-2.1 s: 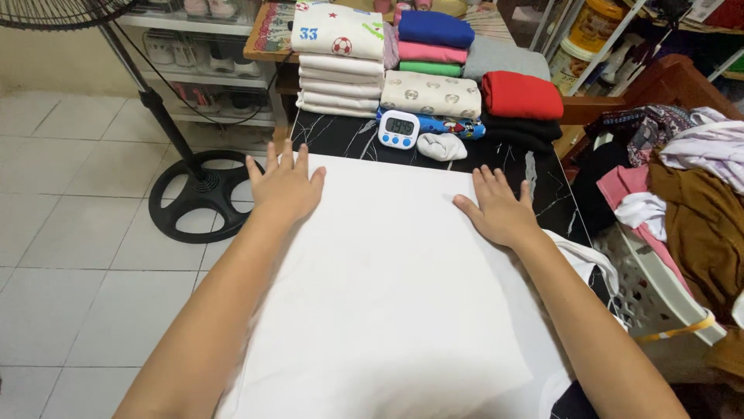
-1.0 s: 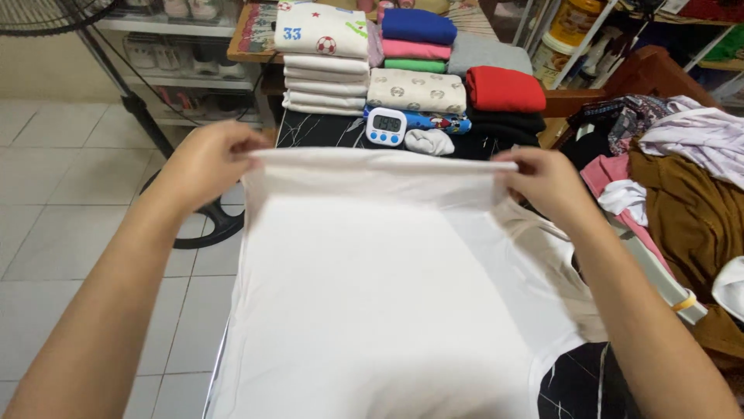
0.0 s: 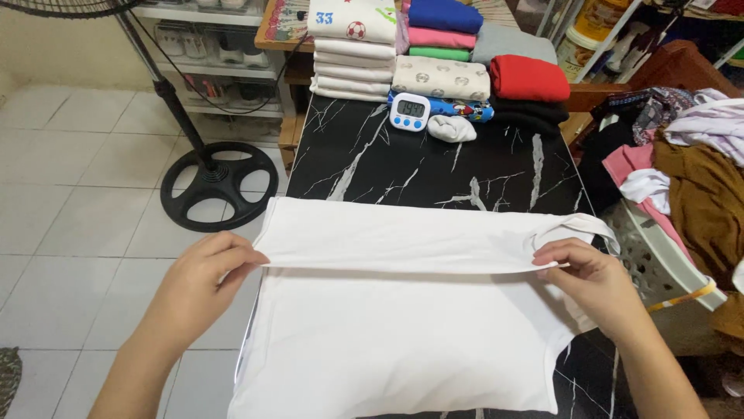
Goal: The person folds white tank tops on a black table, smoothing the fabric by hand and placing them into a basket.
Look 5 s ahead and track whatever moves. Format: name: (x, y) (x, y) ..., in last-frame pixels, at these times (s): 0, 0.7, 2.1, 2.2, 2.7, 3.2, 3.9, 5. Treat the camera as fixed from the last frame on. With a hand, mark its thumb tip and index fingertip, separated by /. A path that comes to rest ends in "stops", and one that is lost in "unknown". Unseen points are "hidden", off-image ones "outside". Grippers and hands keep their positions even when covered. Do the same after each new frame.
white wide-strap tank top: (407, 303) (424, 313) (424, 313) (424, 313) (415, 315) (416, 278) (418, 260) (438, 265)
left hand: (251, 272)/(260, 265) (372, 247)/(381, 222) outside/(299, 403) outside/(290, 404) (240, 411)/(259, 386) (233, 263)/(243, 255) (271, 221)/(283, 218) (383, 260)/(381, 226)
right hand: (543, 276)/(536, 266) (369, 248)/(371, 209) outside/(537, 398) outside/(531, 393) (556, 404)/(546, 382) (570, 273)/(560, 272) (519, 227)/(516, 214) (391, 254)/(389, 227)

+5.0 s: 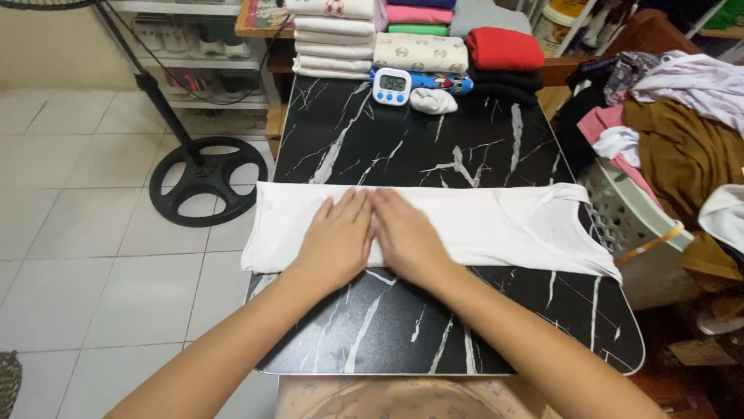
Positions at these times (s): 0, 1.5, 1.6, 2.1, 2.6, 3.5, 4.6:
white wide-strap tank top: (424, 229) (387, 232) (387, 231) (389, 230) (403, 236) (445, 232) (411, 236)
left hand: (372, 229)/(368, 197) (504, 258)/(496, 209) (505, 263)/(496, 212) (504, 266)/(498, 215) (524, 285)/(517, 222) (397, 274)/(396, 214) (373, 210)/(363, 205)
right hand: (379, 222)/(376, 197) (609, 267)/(604, 265) (627, 269)/(621, 258) (609, 220)/(598, 183) (622, 244)/(617, 232) (465, 190)/(459, 189) (466, 301)/(465, 262)

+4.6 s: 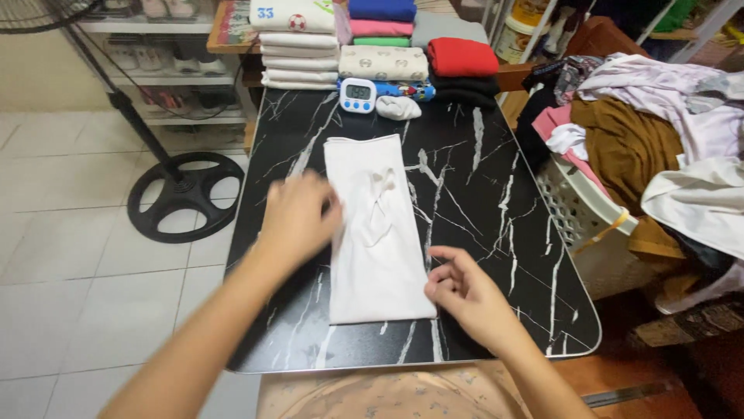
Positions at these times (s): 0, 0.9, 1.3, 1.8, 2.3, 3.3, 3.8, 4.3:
white wide-strap tank top: (375, 233) (374, 233) (375, 243) (377, 244) (379, 245) (376, 244) (376, 255) (380, 226)
left hand: (338, 210)/(329, 206) (348, 323)/(346, 285) (344, 349)/(347, 324) (338, 296)/(333, 284) (351, 212)/(348, 195) (346, 346)/(363, 320) (368, 399)/(364, 342) (350, 242)/(341, 208)
right hand: (427, 289)/(427, 253) (431, 295)/(428, 263) (436, 322)/(426, 299) (426, 261)/(422, 249) (390, 214)/(383, 185) (425, 346)/(410, 313) (440, 309)/(427, 305) (425, 219)/(413, 214)

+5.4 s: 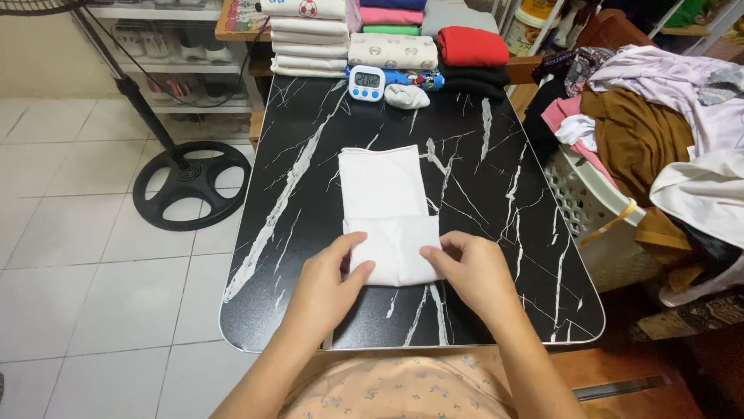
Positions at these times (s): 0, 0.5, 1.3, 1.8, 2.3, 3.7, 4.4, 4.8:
white wide-strap tank top: (388, 218) (393, 220) (389, 214) (392, 219) (390, 218) (386, 204) (378, 70) outside
left hand: (371, 266)/(361, 236) (359, 271)/(357, 239) (363, 284)/(373, 239) (370, 212)/(357, 193) (357, 214)/(357, 197) (352, 192)/(329, 203) (367, 53)/(346, 12) outside
right hand: (427, 254)/(437, 254) (440, 255)/(442, 225) (432, 280)/(404, 239) (424, 198)/(419, 189) (428, 211)/(426, 192) (426, 186)/(435, 166) (402, 84)/(372, 101) outside

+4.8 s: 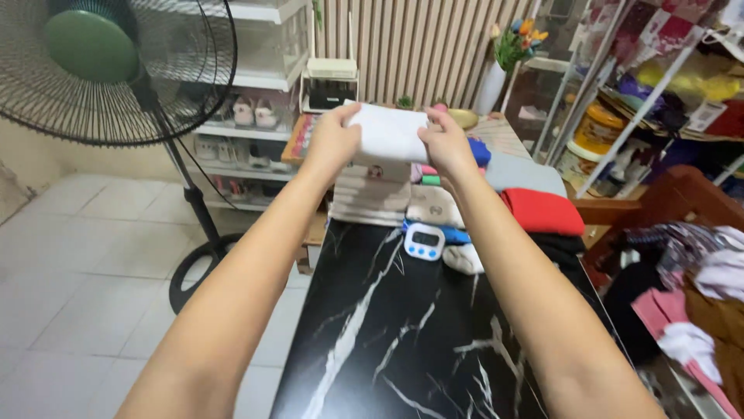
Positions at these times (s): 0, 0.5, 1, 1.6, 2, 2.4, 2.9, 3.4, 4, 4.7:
white wide-strap tank top: (388, 133) (365, 156) (341, 149) (365, 147) stops
white thin-strap camisole: outside outside outside outside outside outside outside (697, 401) outside outside
left hand: (354, 128)/(356, 106) (337, 150)/(338, 147) (398, 161)/(390, 138) (740, 360)/(724, 347) outside outside (587, 183)/(606, 184) (559, 242)/(551, 226) outside (447, 259)/(467, 266)
right hand: (418, 129)/(422, 110) (395, 154)/(391, 150) (427, 198)/(432, 199) outside outside outside outside outside outside outside

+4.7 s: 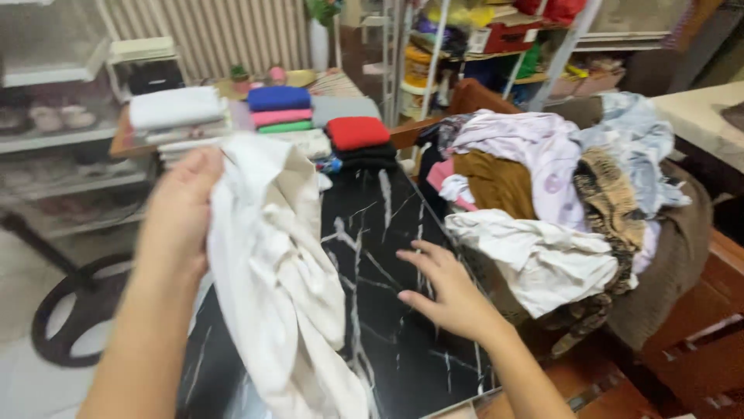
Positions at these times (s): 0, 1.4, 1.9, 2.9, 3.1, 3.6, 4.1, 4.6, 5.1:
white thin-strap camisole: (279, 274) (396, 274) (296, 276) (254, 322) (296, 321) (336, 303) (321, 370) (304, 382) (305, 372)
off-white tank top: (537, 258) (471, 213) (445, 190) (309, 315) stops
left hand: (216, 152)/(236, 155) (388, 281)/(389, 257) (251, 247)/(249, 241) (222, 355)/(216, 337) (140, 333)/(134, 319) (188, 311)/(205, 305) (263, 411)/outside (290, 380)/(285, 328) (214, 322)/(226, 309)
right hand: (404, 296)/(403, 253) (457, 182)/(447, 181) (440, 191)/(447, 154) (324, 295)/(309, 302) (405, 240)/(381, 250) (463, 231)/(446, 228) (397, 339)/(389, 328) (305, 341)/(308, 335) (361, 340)/(340, 300)

